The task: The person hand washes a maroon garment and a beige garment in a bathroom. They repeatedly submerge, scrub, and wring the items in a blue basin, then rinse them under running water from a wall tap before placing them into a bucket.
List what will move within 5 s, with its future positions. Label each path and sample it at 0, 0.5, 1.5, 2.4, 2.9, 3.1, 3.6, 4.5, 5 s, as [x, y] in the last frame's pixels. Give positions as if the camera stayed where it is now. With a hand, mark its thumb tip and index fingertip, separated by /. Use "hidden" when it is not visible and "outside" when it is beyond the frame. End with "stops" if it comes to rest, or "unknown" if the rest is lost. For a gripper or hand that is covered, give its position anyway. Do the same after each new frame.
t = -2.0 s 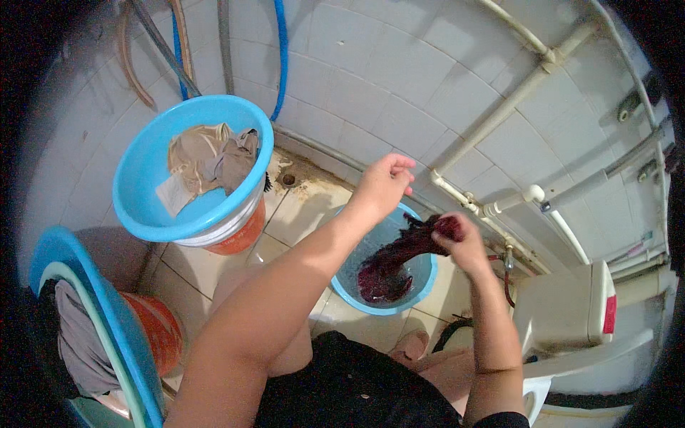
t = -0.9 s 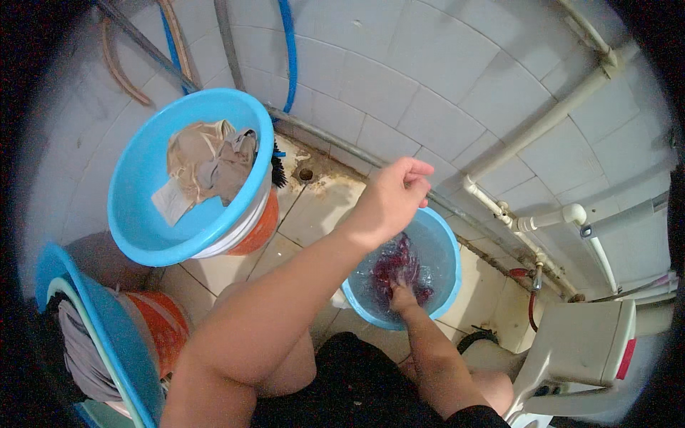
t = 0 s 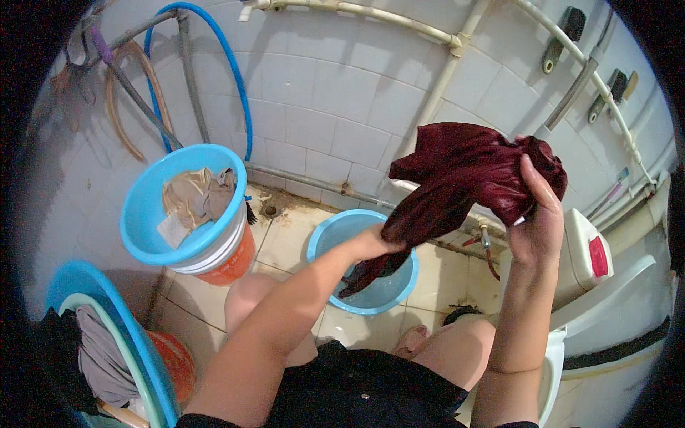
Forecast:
maroon garment: [466, 182] [384, 207] [418, 219] [410, 244] [373, 253] [364, 257] [356, 266] [387, 204] [395, 210]
left hand: [400, 248]/[397, 228] [378, 169]/[386, 167] [383, 186]/[409, 196] [405, 219]/[408, 207] [359, 227]/[359, 225] [345, 234]/[344, 231] [340, 278]/[336, 268] [341, 183]/[356, 179] [357, 177]/[382, 193]
right hand: [525, 162]/[512, 145] [395, 254]/[424, 219] [446, 208]/[437, 190] [421, 217]/[406, 215] [394, 243]/[388, 229] [387, 257]/[379, 234] [364, 277]/[378, 267] [422, 221]/[413, 197] [418, 214]/[424, 195]

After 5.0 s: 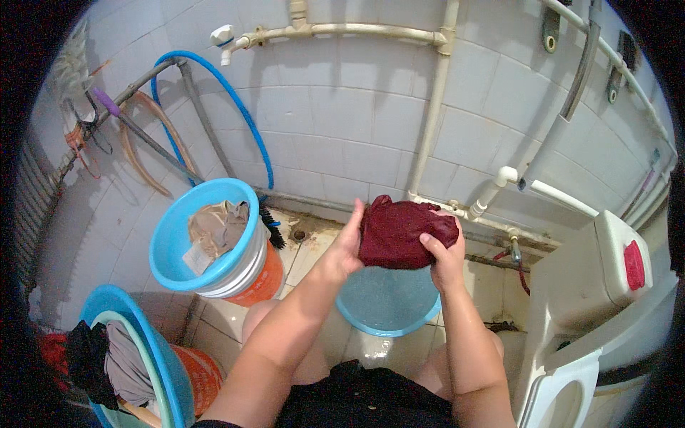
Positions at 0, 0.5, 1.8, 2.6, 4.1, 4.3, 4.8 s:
maroon garment: [405, 233] [408, 262] [209, 251] [191, 248] stops
grey-brown underwear: [237, 219] [237, 219] [237, 219] [234, 206] [379, 279] [361, 290] [369, 286]
beige bra: [210, 230] [210, 230] [210, 230] [227, 232] [391, 296] [388, 305] [388, 291]
left hand: [364, 201]/[395, 214] [400, 224]/[406, 218] [200, 227]/[195, 215] [225, 217]/[219, 205] [386, 303]/[394, 286] [371, 310]/[376, 298] [388, 274]/[394, 278]
right hand: [426, 236]/[434, 214] [422, 236]/[408, 231] [415, 244]/[409, 239] [408, 255]/[405, 250] [440, 252]/[436, 248] [440, 259]/[436, 255] [432, 270]/[430, 269]

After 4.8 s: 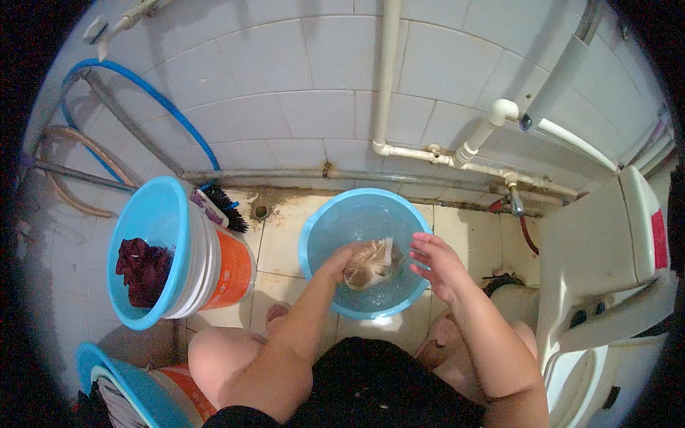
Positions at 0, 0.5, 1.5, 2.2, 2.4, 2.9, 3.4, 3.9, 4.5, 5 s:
grey-brown underwear: [346, 260] [355, 255] [371, 258] [379, 234] [364, 247] [384, 256] [378, 290] [366, 283] [382, 276] [371, 289]
beige bra: [368, 264] [391, 245] [395, 255] [376, 254] [369, 253] [346, 251] stops
left hand: [364, 246]/[373, 247] [358, 231]/[355, 234] [361, 218]/[372, 221] [346, 201]/[373, 207] [350, 194]/[373, 210] [359, 230]/[365, 235] [367, 289]/[362, 279] [356, 254]/[374, 260] [368, 259]/[372, 260] [358, 274]/[347, 268]
right hand: [416, 241]/[414, 238] [419, 239]/[420, 236] [403, 235]/[393, 235] [364, 245]/[380, 215] [349, 262]/[360, 250] [411, 233]/[417, 236] [386, 294]/[391, 271] [359, 278]/[363, 273] [388, 255]/[400, 250] [379, 282]/[381, 270]

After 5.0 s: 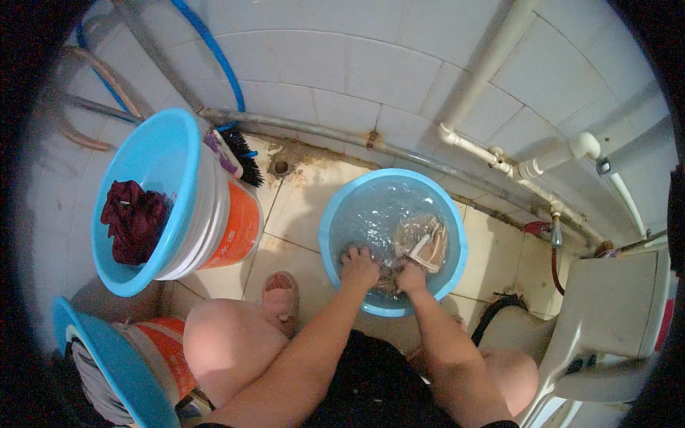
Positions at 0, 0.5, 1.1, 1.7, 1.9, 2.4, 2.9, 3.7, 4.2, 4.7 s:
grey-brown underwear: [384, 278] [378, 261] [368, 240] [373, 259] [385, 249] [372, 263] [420, 225] [424, 216] [433, 227] [429, 212]
left hand: [375, 259]/[363, 249] [376, 231]/[389, 235] [364, 256]/[355, 237] [373, 220]/[389, 221] [378, 219]/[372, 216] [367, 236]/[360, 237] [415, 204]/[436, 211] [413, 161]/[432, 169] [424, 177]/[426, 182] [424, 171]/[451, 191]
right hand: [393, 271]/[398, 259] [383, 236]/[387, 243] [392, 254]/[394, 242] [374, 234]/[378, 237] [401, 232]/[408, 224] [380, 247]/[385, 242] [426, 212]/[431, 205] [409, 245]/[421, 249] [465, 205]/[432, 191] [417, 237]/[458, 187]

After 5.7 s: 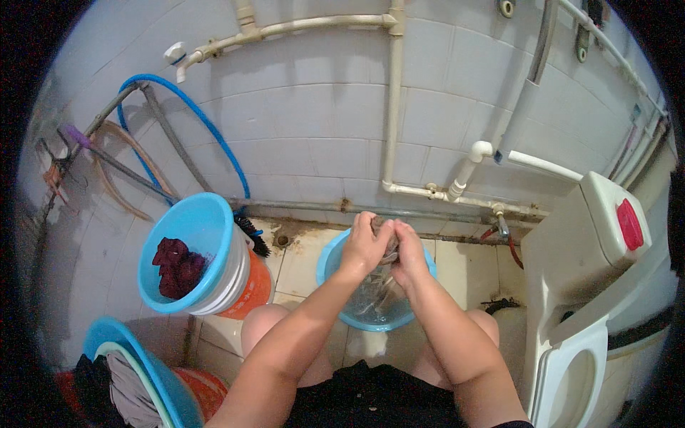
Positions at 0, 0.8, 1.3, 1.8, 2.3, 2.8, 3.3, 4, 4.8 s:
grey-brown underwear: [386, 241] [195, 209] [205, 237] stops
beige bra: [377, 293] [377, 293] [377, 293] [380, 291] [362, 262] [339, 235] [382, 247] [389, 286] [331, 239]
left hand: [386, 227]/[373, 218] [205, 200]/[185, 208] [337, 227]/[334, 215] [348, 230]/[345, 221] [350, 230]/[350, 234] [364, 194]/[383, 199] [365, 231]/[370, 234] [352, 243]/[347, 240] [353, 200]/[372, 212]
right hand: [400, 220]/[391, 222] [367, 247]/[362, 242] [379, 263]/[384, 248] [386, 309]/[385, 296] [376, 263]/[380, 251] [340, 254]/[356, 250] [395, 223]/[406, 229] [390, 294]/[393, 283] [336, 271]/[347, 259]

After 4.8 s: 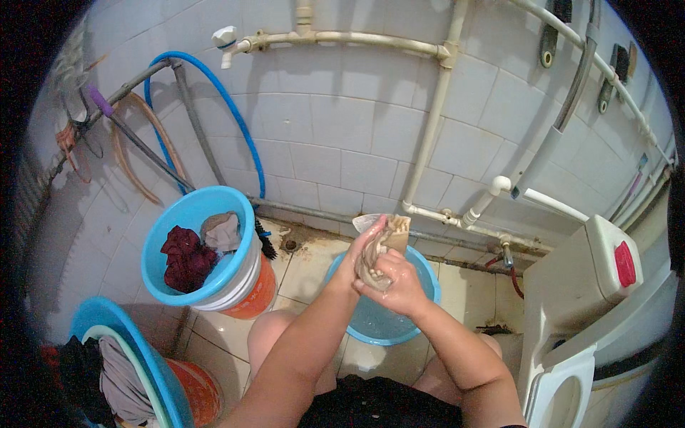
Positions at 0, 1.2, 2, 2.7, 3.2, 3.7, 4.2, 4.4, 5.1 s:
beige bra: [380, 254] [389, 309] [380, 252] [398, 266] [382, 289] [381, 305] [396, 257] [392, 248] [435, 253]
left hand: [381, 217]/[398, 230] [374, 267]/[365, 260] [374, 218]/[394, 230] [365, 239]/[368, 247] [367, 276]/[361, 274] [378, 274]/[372, 269] [383, 237]/[391, 241] [371, 226]/[381, 226] [392, 279]/[385, 244]
right hand: [361, 283]/[372, 272] [381, 315]/[386, 307] [363, 295]/[371, 277] [418, 242]/[417, 255] [397, 287]/[401, 279] [380, 309]/[380, 302] [400, 254]/[407, 232] [415, 249]/[412, 239] [455, 224]/[436, 220]

